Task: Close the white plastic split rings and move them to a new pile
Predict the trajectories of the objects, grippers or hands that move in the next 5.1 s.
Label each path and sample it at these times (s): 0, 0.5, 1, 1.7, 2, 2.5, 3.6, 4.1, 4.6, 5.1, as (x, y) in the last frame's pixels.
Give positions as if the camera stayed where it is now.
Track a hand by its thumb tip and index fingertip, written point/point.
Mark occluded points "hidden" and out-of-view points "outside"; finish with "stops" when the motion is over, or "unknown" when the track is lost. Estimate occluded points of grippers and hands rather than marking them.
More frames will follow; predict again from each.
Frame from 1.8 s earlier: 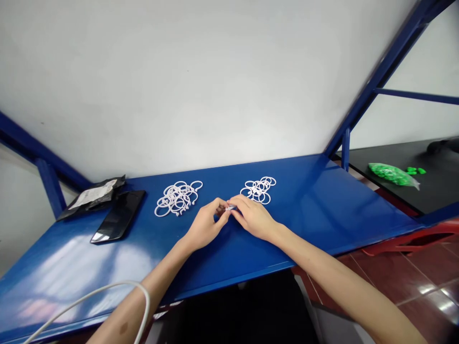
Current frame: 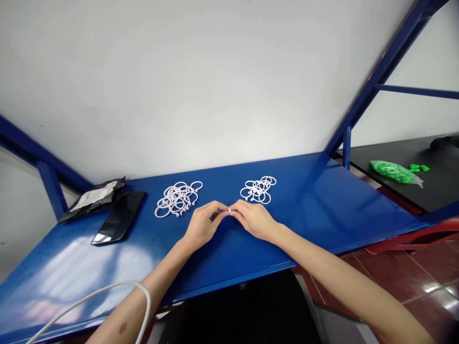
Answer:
white plastic split ring: (229, 210) (230, 209) (237, 195) hidden hidden hidden hidden hidden hidden hidden
white plastic split ring: hidden hidden hidden (216, 197) (226, 210) (229, 208) (230, 214) (232, 201) (246, 192) hidden
white plastic split ring: (196, 186) (196, 186) (196, 186) (196, 186) (196, 186) (196, 186) (196, 186) (196, 186) (208, 196) (226, 209)
left hand: (227, 211)/(228, 213) (226, 211)/(229, 209) (212, 202)/(216, 197) (216, 202)/(217, 204) (228, 213)/(229, 210) (226, 209)/(228, 206) (229, 214)/(228, 217) (220, 201)/(223, 197) (206, 200)/(209, 198) (226, 209)/(224, 202)
right hand: (231, 213)/(229, 212) (231, 210)/(230, 209) (238, 201)/(237, 200) (237, 207)/(231, 196) (232, 212)/(230, 212) (235, 210)/(230, 208) (233, 213)/(229, 216) (232, 203)/(231, 203) (246, 193)/(244, 189) (227, 214)/(224, 212)

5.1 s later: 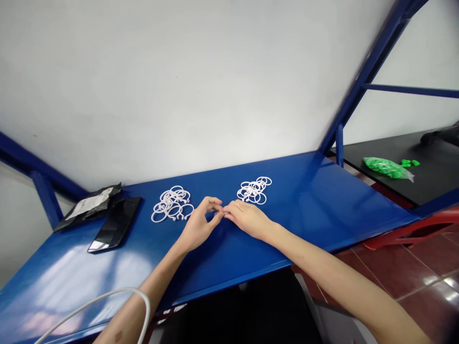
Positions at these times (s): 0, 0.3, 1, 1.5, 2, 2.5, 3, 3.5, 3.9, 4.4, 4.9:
white plastic split ring: (222, 210) (225, 210) (225, 214) (227, 216) (238, 190) (254, 184) hidden hidden hidden hidden hidden
white plastic split ring: (186, 210) (186, 210) (186, 210) (186, 210) (200, 212) (212, 213) (209, 211) (225, 213) (226, 214) (228, 217) (235, 195)
left hand: (222, 211)/(221, 204) (223, 207)/(222, 205) (226, 212)/(225, 212) (228, 215)/(227, 218) (210, 204)/(208, 193) (217, 213)/(221, 208) (201, 215)/(209, 214) (223, 212)/(223, 214) (224, 210)/(224, 209) (228, 218)/(230, 221) (214, 203)/(217, 198)
right hand: (224, 216)/(222, 214) (228, 208)/(226, 207) (229, 213)/(226, 215) (230, 215)/(226, 217) (237, 196)/(236, 195) (252, 186)/(250, 182) (250, 184)/(254, 176) (227, 216)/(222, 213) (227, 210)/(226, 214) (229, 218)/(230, 222) (236, 199)/(235, 198)

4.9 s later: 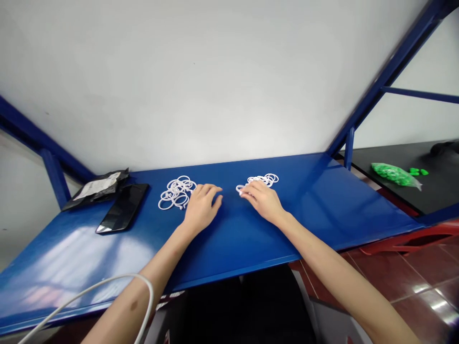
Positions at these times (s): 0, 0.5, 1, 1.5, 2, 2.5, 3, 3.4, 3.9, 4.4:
white plastic split ring: (242, 189) (255, 180) hidden hidden hidden hidden hidden hidden hidden hidden
white plastic split ring: hidden (195, 185) (232, 205) (231, 204) (233, 205) (233, 205) (262, 172) (261, 177) hidden hidden
white plastic split ring: hidden hidden hidden hidden hidden hidden hidden hidden (211, 191) (231, 205)
left hand: (219, 195)/(222, 191) (195, 192)/(197, 192) (232, 207)/(231, 206) (231, 203)/(229, 203) (231, 206)/(231, 207) (232, 207)/(234, 208) (192, 193)/(185, 190) (192, 196)/(194, 191) (212, 195)/(215, 192) (231, 207)/(230, 203)
right hand: (242, 194)/(240, 193) (256, 183)/(254, 179) (235, 203)/(231, 203) (235, 203)/(231, 204) (234, 207)/(232, 207) (234, 207)/(231, 207) (262, 177)/(259, 177) (260, 179)/(257, 177) (256, 184)/(254, 177) (233, 210)/(226, 204)

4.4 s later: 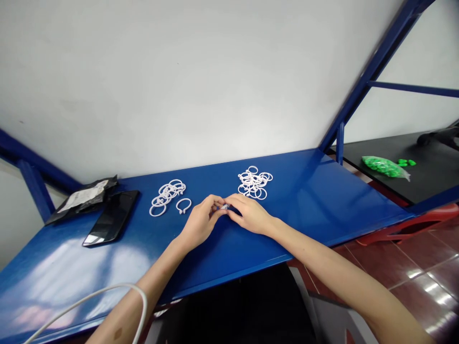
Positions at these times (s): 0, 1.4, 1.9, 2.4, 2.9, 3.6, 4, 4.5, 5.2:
white plastic split ring: (225, 206) (226, 206) (224, 210) (232, 193) (263, 177) hidden hidden hidden hidden
white plastic split ring: (184, 204) (184, 204) (184, 204) (184, 204) (207, 198) (229, 205) (228, 207) stops
left hand: (225, 208)/(224, 204) (225, 205)/(223, 203) (220, 208)/(226, 212) (218, 202)/(216, 193) (207, 201)/(207, 205) (216, 209)/(225, 211) (223, 203)/(222, 202) (225, 206)/(222, 201) (225, 210)/(225, 213)
right hand: (227, 211)/(220, 206) (229, 204)/(224, 202) (227, 211)/(226, 212) (232, 196)/(231, 197) (259, 174)/(256, 174) (230, 202)/(229, 200) (230, 204)/(233, 205) (228, 204)/(227, 206) (228, 212)/(227, 215)

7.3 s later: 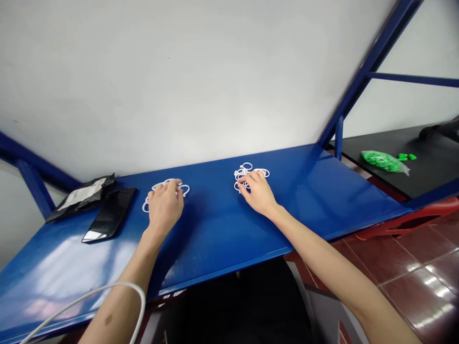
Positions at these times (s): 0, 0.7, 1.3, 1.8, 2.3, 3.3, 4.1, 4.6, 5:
white plastic split ring: hidden (221, 203) (223, 202) (258, 173) hidden hidden hidden hidden hidden
white plastic split ring: (184, 189) (184, 189) (184, 189) (188, 190) (219, 201) (223, 206) (254, 172) hidden hidden
white plastic split ring: hidden hidden hidden hidden (171, 183) (171, 183) (171, 183) (172, 184) (207, 191)
left hand: (181, 190)/(182, 182) (221, 202)/(219, 202) (221, 204)/(224, 202) (185, 196)/(188, 196) (218, 205)/(218, 205) (221, 207)/(222, 210) (176, 189)/(178, 186) (177, 188)/(181, 186) (209, 195)/(211, 193)
right hand: (240, 184)/(237, 184) (223, 203)/(221, 205) (224, 202)/(223, 204) (256, 172)/(253, 170) (227, 203)/(220, 199) (224, 206)/(222, 209) (252, 173)/(250, 170) (248, 178)/(244, 177) (228, 199)/(222, 190)

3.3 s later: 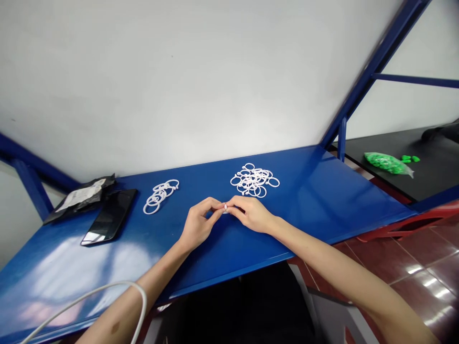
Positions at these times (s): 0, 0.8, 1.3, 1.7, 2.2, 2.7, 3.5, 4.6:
white plastic split ring: (226, 208) (257, 174) hidden hidden hidden hidden hidden hidden
white plastic split ring: (173, 184) (173, 184) (173, 186) (211, 193) (224, 204) (228, 207) (225, 208) (255, 177)
left hand: (224, 209)/(224, 212) (177, 190)/(178, 188) (178, 189)/(182, 188) (211, 197)/(213, 195) (222, 202)/(221, 199) (224, 201)/(222, 201) (224, 205)/(224, 206) (171, 188)/(169, 188)
right hand: (227, 209)/(224, 211) (255, 174)/(252, 172) (250, 179)/(247, 178) (230, 201)/(224, 192) (227, 204)/(226, 203) (228, 202)/(225, 203) (227, 206)/(224, 207) (252, 177)/(251, 170)

